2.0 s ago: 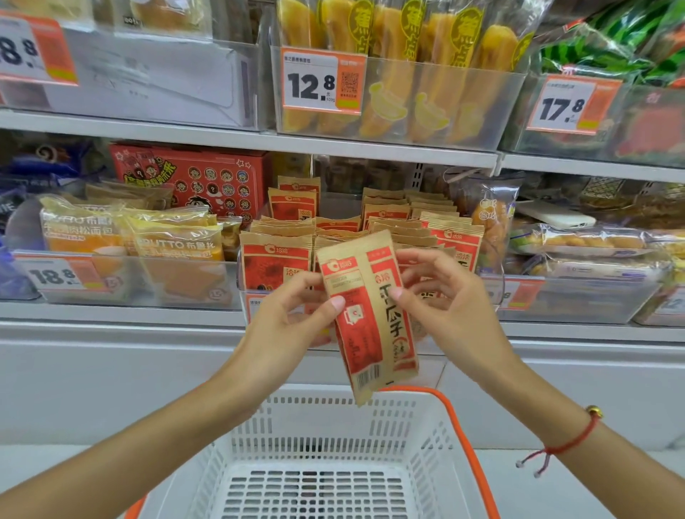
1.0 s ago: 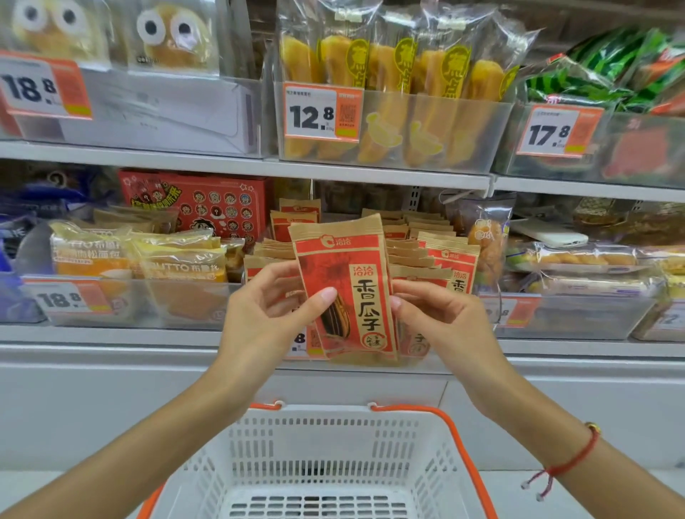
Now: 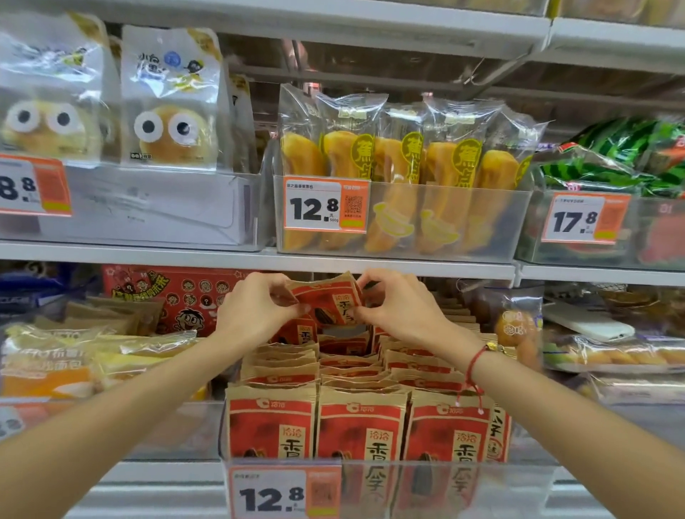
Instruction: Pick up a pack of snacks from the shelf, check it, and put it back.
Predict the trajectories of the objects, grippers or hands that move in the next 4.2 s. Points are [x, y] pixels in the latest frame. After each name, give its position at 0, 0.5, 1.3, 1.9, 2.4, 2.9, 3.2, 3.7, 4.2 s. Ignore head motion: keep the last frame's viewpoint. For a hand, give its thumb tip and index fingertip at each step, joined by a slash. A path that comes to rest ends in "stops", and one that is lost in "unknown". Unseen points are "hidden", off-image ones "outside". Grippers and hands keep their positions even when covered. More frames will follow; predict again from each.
red and tan sunflower seed packet: [326, 303] [342, 328] [342, 330] [354, 330] stops
red and tan sunflower seed packet: [441, 455] [441, 455] [441, 455] [441, 455] [441, 455] [440, 448] [433, 447] [452, 386] [403, 437]
left hand: [313, 304]/[307, 298] [323, 310]/[323, 307] [321, 315]/[324, 301] [375, 364]/[384, 355] [378, 395]/[381, 353] [376, 408]/[376, 332] [374, 405]/[375, 334] [438, 423]/[418, 350] [396, 469]/[386, 424]
right hand: [348, 310]/[351, 299] [356, 321]/[362, 332] [366, 313]/[352, 306] [419, 367]/[401, 358] [447, 445]/[437, 430] [438, 426]/[457, 387] [445, 403]/[444, 382] [484, 354]/[487, 351] [429, 430]/[441, 394]

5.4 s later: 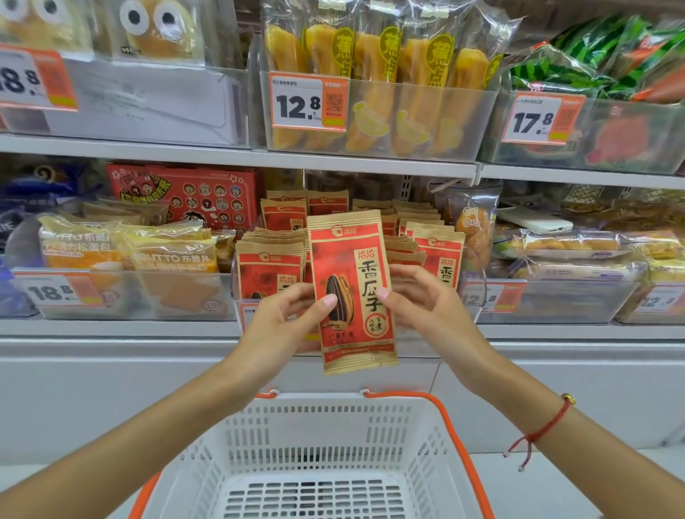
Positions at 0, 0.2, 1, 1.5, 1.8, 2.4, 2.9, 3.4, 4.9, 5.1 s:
red and tan sunflower seed packet: [351, 291] [349, 277] [335, 268] [370, 306] [373, 304] [344, 258] [341, 267] [364, 273] [415, 293] [414, 283]
left hand: [334, 293]/[342, 284] [330, 281]/[326, 266] [314, 264]/[325, 244] [337, 298]/[353, 277] [346, 307]/[354, 284] [317, 268]/[316, 250] [340, 283]/[327, 271] [330, 274]/[335, 249] [388, 258]/[389, 247] [381, 250]/[383, 242]
right hand: [377, 287]/[378, 267] [365, 301]/[367, 271] [338, 307]/[357, 239] [393, 265]/[392, 253] [400, 257]/[398, 243] [372, 287]/[378, 252] [339, 322]/[376, 241] [392, 303]/[355, 295] [412, 285]/[418, 288] [424, 242]/[418, 267]

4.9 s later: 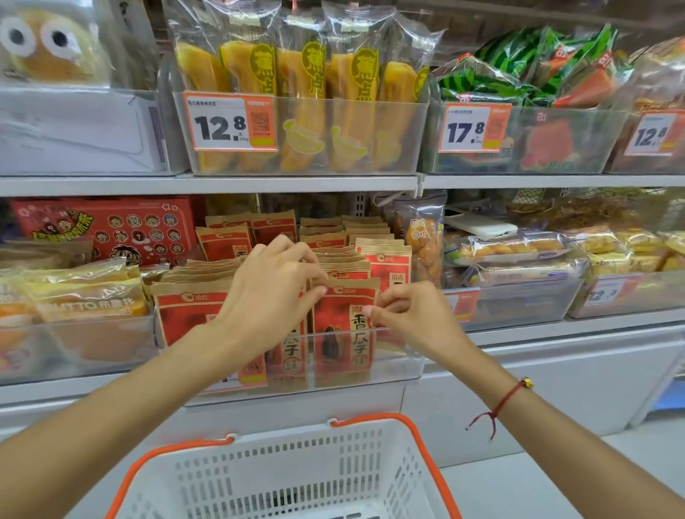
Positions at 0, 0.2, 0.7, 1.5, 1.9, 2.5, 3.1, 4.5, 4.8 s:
red and tan sunflower seed packet: [345, 330] [337, 321] [317, 319] stops
red and tan sunflower seed packet: hidden hidden [342, 267] [341, 214] [339, 194] [294, 345] [307, 364] [294, 343] [292, 342]
left hand: [330, 284]/[332, 270] [321, 276]/[324, 266] [333, 250]/[328, 247] [321, 201]/[316, 187] [314, 211]/[314, 190] [275, 354]/[279, 331] [287, 375]/[293, 349] [275, 341]/[264, 313] [309, 372]/[282, 306]
right hand: [360, 308]/[368, 311] [365, 263]/[363, 289] [352, 269]/[352, 261] [358, 209]/[357, 202] [359, 180]/[349, 179] [299, 347]/[297, 325] [336, 302]/[325, 299] [308, 335]/[296, 322] [302, 327]/[289, 316]

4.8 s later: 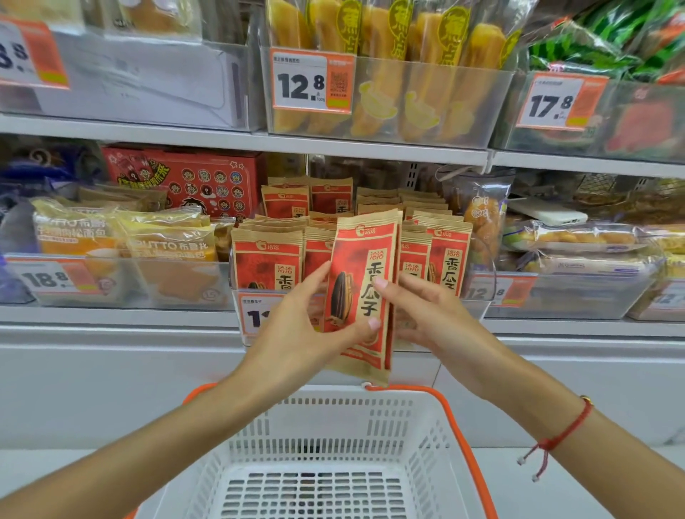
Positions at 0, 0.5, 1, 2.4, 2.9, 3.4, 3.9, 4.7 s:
red and tan sunflower seed packet: [413, 260] [413, 260] [413, 260] [413, 260] [413, 260] [413, 260] [413, 260] [410, 289]
red and tan sunflower seed packet: [363, 294] [383, 289] [371, 295] [348, 271] [366, 292] [362, 287] [346, 202] [403, 223]
left hand: [382, 321]/[356, 259] [371, 320]/[367, 279] [350, 312]/[354, 287] [347, 292]/[338, 262] [334, 288]/[347, 277] [340, 287]/[336, 262] [319, 186]/[319, 157] [396, 214]/[393, 206]
right hand: [372, 283]/[358, 272] [373, 294]/[378, 264] [397, 256]/[402, 262] [335, 320]/[382, 265] [393, 291]/[354, 300] [391, 275]/[379, 270] [424, 235]/[441, 225] [423, 271]/[418, 265]

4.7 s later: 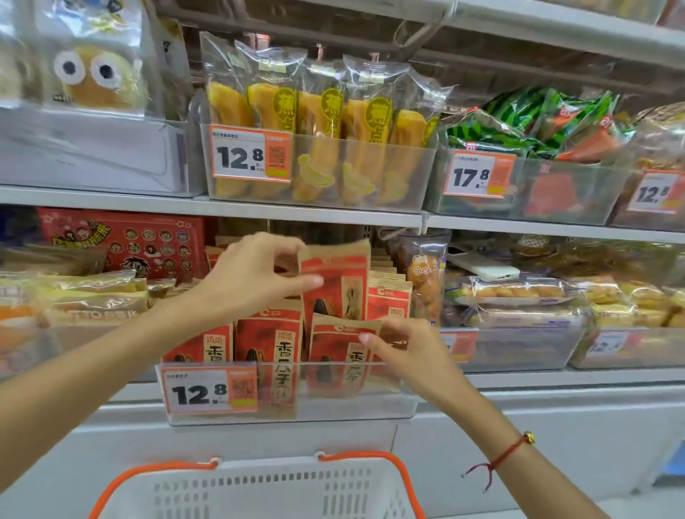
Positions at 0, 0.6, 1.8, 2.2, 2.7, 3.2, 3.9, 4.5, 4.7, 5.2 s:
red and tan sunflower seed packet: [340, 358] [320, 345] stops
red and tan sunflower seed packet: [335, 289] [335, 304] [332, 298] [332, 298] hidden hidden hidden hidden hidden hidden
red and tan sunflower seed packet: hidden hidden hidden hidden [344, 288] [338, 231] [271, 329] [296, 377] [293, 383] [290, 351]
left hand: [326, 281]/[325, 272] [348, 301]/[337, 286] [322, 282]/[328, 276] [324, 282]/[329, 265] [329, 292]/[319, 292] [323, 240]/[318, 231] [247, 325]/[256, 302] [271, 393]/[283, 372] [269, 398]/[282, 376] [265, 370]/[274, 350]
right hand: [359, 335]/[355, 329] [355, 289]/[351, 285] [342, 297]/[345, 291] [336, 293]/[341, 284] [343, 304]/[346, 300] [350, 213]/[347, 205] [289, 333]/[296, 305] [332, 317]/[325, 320] [336, 315]/[331, 317] [304, 338]/[305, 319]

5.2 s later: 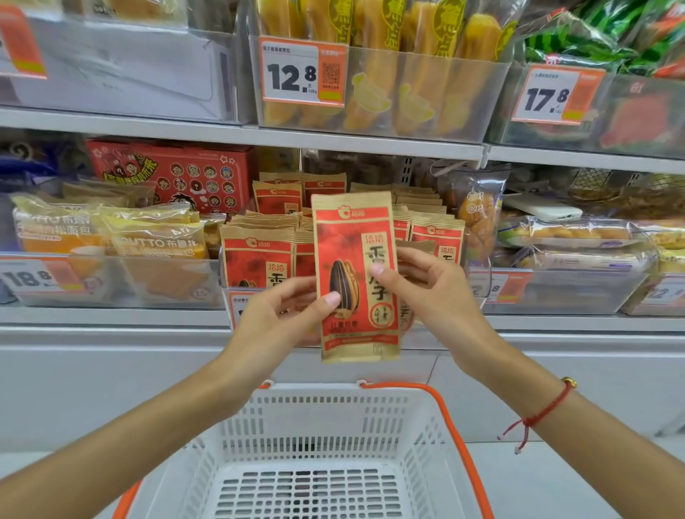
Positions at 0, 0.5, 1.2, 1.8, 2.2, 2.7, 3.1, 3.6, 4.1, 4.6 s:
red and tan sunflower seed packet: [356, 276] [335, 266] [366, 294] [351, 272] [330, 262] [326, 293] [347, 281] [364, 297] [338, 273] [350, 284]
left hand: [335, 293]/[338, 277] [318, 283]/[317, 269] [343, 306]/[350, 286] [329, 282]/[333, 267] [337, 281]/[326, 266] [333, 294]/[343, 279] [322, 280]/[326, 261] [333, 297]/[347, 281] [312, 276]/[320, 260] [347, 291]/[339, 273]
right hand: [372, 263]/[372, 245] [362, 300]/[354, 276] [393, 252]/[391, 249] [366, 278]/[360, 261] [345, 301]/[353, 259] [323, 355]/[338, 268] [350, 299]/[369, 263] [388, 255]/[396, 232] [362, 285]/[368, 244] [344, 341]/[354, 269]

